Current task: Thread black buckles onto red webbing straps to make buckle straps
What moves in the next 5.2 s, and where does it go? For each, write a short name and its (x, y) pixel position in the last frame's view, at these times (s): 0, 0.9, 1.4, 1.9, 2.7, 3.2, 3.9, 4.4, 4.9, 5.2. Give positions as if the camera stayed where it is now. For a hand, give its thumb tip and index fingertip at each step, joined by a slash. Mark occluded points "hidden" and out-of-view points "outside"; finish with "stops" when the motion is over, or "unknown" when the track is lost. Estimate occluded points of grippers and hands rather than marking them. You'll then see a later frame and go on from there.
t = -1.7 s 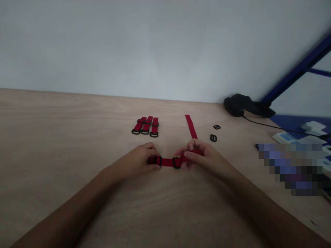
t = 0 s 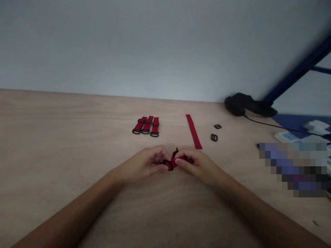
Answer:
left hand: (170, 168)/(169, 163) (172, 167)/(167, 164) (171, 160)/(169, 163) (162, 157)/(159, 160) (171, 167)/(171, 160) (172, 169)/(179, 157) (171, 163)/(172, 161) (174, 169)/(178, 162) (173, 165)/(176, 156) (175, 166)/(176, 156)
right hand: (176, 160)/(175, 165) (178, 161)/(178, 168) (175, 157)/(176, 165) (177, 164)/(172, 157) (173, 164)/(172, 162) (177, 159)/(182, 166) (177, 160)/(180, 164) (177, 162)/(179, 168) (177, 159)/(177, 159) (176, 157)/(179, 160)

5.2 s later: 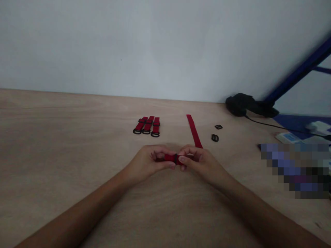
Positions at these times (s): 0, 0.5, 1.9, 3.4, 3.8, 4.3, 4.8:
red webbing strap with black buckles: (174, 159) (175, 156) (176, 163) (175, 163) (176, 162) (177, 162) (176, 166)
left hand: (176, 166)/(177, 157) (174, 159)/(172, 159) (172, 158)/(171, 163) (166, 160)/(167, 159) (162, 161)/(165, 161) (170, 157)/(169, 157) (175, 171)/(178, 163)
right hand: (177, 157)/(180, 160) (180, 157)/(180, 161) (176, 169)/(170, 157) (172, 165)/(172, 158) (172, 167)/(174, 159) (172, 170)/(172, 157) (182, 169)/(176, 163)

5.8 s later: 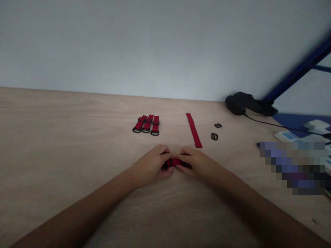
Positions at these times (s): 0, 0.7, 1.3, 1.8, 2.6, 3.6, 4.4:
red webbing strap with black buckles: (174, 163) (174, 163) (174, 163) (168, 161) (171, 160) (170, 164) (170, 169)
left hand: (172, 168)/(174, 163) (172, 168)/(172, 167) (169, 169)/(171, 171) (166, 167)/(170, 155) (159, 160)/(158, 157) (163, 159)/(161, 165) (164, 163)/(162, 168)
right hand: (177, 166)/(175, 163) (178, 166)/(175, 161) (178, 167)/(175, 160) (180, 171)/(174, 155) (177, 167)/(175, 163) (167, 170)/(167, 168) (168, 173)/(167, 171)

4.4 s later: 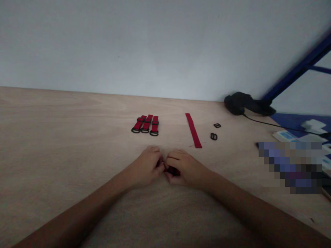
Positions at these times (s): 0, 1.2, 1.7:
left hand: (164, 163)/(162, 168) (176, 178)/(182, 168) (173, 178)/(181, 169)
right hand: (168, 174)/(167, 172) (174, 171)/(181, 171) (176, 170)/(181, 174)

